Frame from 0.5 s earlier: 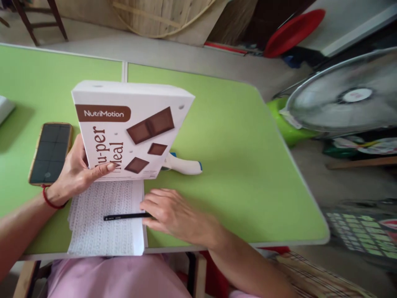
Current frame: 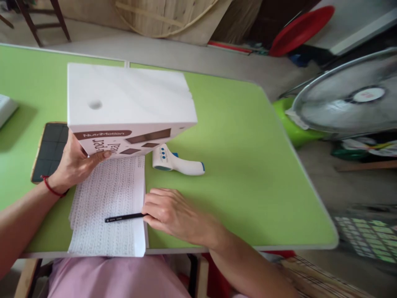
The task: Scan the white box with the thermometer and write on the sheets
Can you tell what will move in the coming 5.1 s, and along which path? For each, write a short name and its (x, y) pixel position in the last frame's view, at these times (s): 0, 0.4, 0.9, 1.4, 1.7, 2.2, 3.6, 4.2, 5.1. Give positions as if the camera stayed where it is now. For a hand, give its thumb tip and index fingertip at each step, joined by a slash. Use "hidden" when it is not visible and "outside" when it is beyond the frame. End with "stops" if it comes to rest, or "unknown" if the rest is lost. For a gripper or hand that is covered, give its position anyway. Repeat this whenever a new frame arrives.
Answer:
white NutriMotion box: (127, 114) (118, 106) stops
black pen: (129, 217) (130, 217) (187, 190) (186, 176) (181, 184) (179, 183) (181, 183) (180, 183) (183, 182)
left hand: (111, 152)/(102, 130) (106, 157)/(80, 126) (132, 219)/(137, 180) (134, 213)/(140, 181) stops
right hand: (144, 213)/(153, 220) (148, 213)/(152, 219) (169, 198)/(173, 202) (156, 172)/(158, 172) (152, 171)/(156, 173) (150, 169)/(154, 174) (151, 169)/(156, 175) stops

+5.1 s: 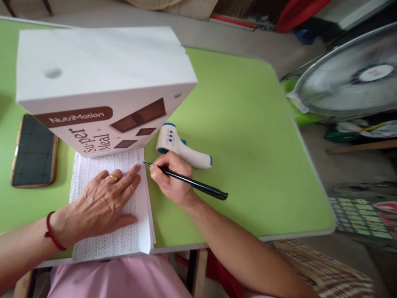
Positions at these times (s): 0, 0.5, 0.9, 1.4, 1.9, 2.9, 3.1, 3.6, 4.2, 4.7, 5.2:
white NutriMotion box: (106, 92) (106, 92) (106, 92) (106, 92) (106, 92) (110, 99) (110, 99) (113, 107) (120, 110) (118, 118) (115, 118)
white and blue infrared thermometer: (181, 148) (181, 148) (181, 148) (181, 148) (181, 148) (181, 148) (181, 148) (181, 148) (205, 133) (156, 197) (139, 190)
black pen: (186, 180) (188, 179) (185, 179) (189, 179) (183, 207) (116, 205) (113, 206) stops
left hand: (132, 211)/(139, 179) (132, 211)/(139, 179) (131, 212)/(139, 179) (132, 211)/(139, 179) (133, 209)/(138, 174) (105, 145)/(84, 119) (106, 146)/(87, 122) (103, 154)/(94, 136) (102, 152)/(91, 126) (96, 150)/(92, 128) (99, 152)/(93, 127)
right hand: (152, 165)/(158, 170) (152, 164)/(158, 169) (150, 164)/(157, 169) (153, 165)/(159, 168) (159, 176)/(151, 176) (130, 254)/(124, 207) (129, 246)/(123, 203) (135, 238)/(131, 202) (188, 154)/(197, 137) (152, 227)/(146, 207) (132, 217)/(133, 198)

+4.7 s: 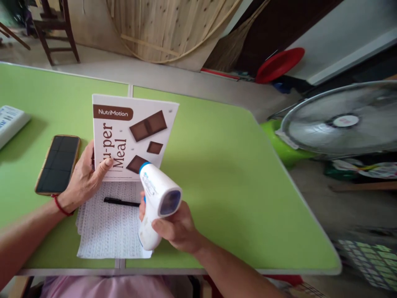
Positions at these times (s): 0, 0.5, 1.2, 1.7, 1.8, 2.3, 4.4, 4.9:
white NutriMotion box: (131, 138) (129, 138) (131, 138) (132, 139) (133, 139) (131, 139) hidden (127, 126)
white and blue infrared thermometer: (157, 201) (143, 194) (144, 194) (143, 194) (143, 194) (143, 195) (181, 163) (181, 163)
left hand: (113, 159)/(111, 144) (115, 161)/(112, 143) (117, 162)/(114, 146) (117, 163)/(114, 147) (117, 163)/(114, 147) (120, 166)/(112, 151) unknown
right hand: (153, 225)/(148, 212) (137, 215)/(137, 203) (137, 213)/(136, 205) (136, 214)/(135, 205) (136, 213)/(135, 205) (135, 218)/(133, 205) (136, 223)/(132, 192) (138, 237)/(131, 199)

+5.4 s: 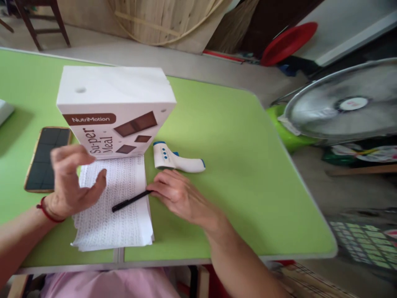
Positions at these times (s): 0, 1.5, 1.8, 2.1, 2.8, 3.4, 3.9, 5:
black pen: (134, 199) (175, 179) (176, 179) stops
right hand: (152, 190)/(147, 189) (149, 171)/(148, 171) (150, 171)/(149, 172) (151, 170)/(150, 170) stops

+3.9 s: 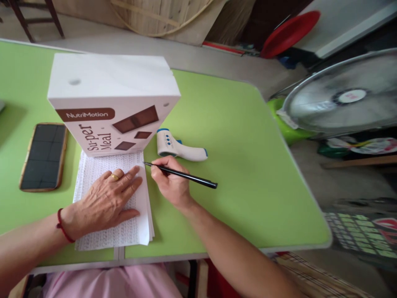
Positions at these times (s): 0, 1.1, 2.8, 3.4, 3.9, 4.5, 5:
white NutriMotion box: (114, 105) (114, 105) hidden (125, 133) (121, 131) (122, 131) (124, 131)
white and blue infrared thermometer: (179, 148) (179, 148) (179, 148) (179, 148) (179, 148) (211, 169) (147, 194)
black pen: (181, 174) (179, 175) (123, 229) (121, 226) (108, 215) stops
right hand: (154, 166)/(153, 167) (152, 166)/(151, 168) (136, 221)/(145, 223) (136, 217)/(141, 220) (172, 169)/(172, 169) (174, 187)/(174, 162) (128, 214)/(135, 202)

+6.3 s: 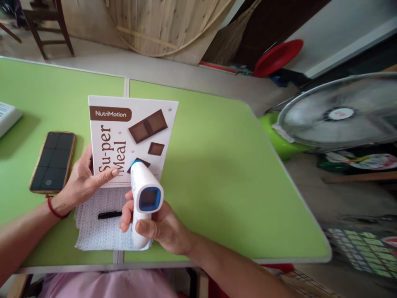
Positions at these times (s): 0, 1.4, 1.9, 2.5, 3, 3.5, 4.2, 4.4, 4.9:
white NutriMotion box: (130, 142) (130, 141) (129, 141) (130, 142) (130, 144) (132, 144) (130, 128) (129, 123) (126, 121)
white and blue infrared thermometer: (145, 200) (147, 201) (149, 200) (187, 182) (176, 167) stops
black pen: (114, 214) (114, 214) (114, 214) (114, 214) (114, 214) (114, 214) (114, 214) (114, 214) (129, 210)
right hand: (135, 227)/(129, 215) (136, 225)/(132, 217) (138, 225)/(132, 217) (166, 209)/(163, 181) (173, 173)/(169, 158) (169, 186)/(165, 188) (139, 223)/(141, 204) (140, 223)/(140, 204) (144, 211)/(140, 202)

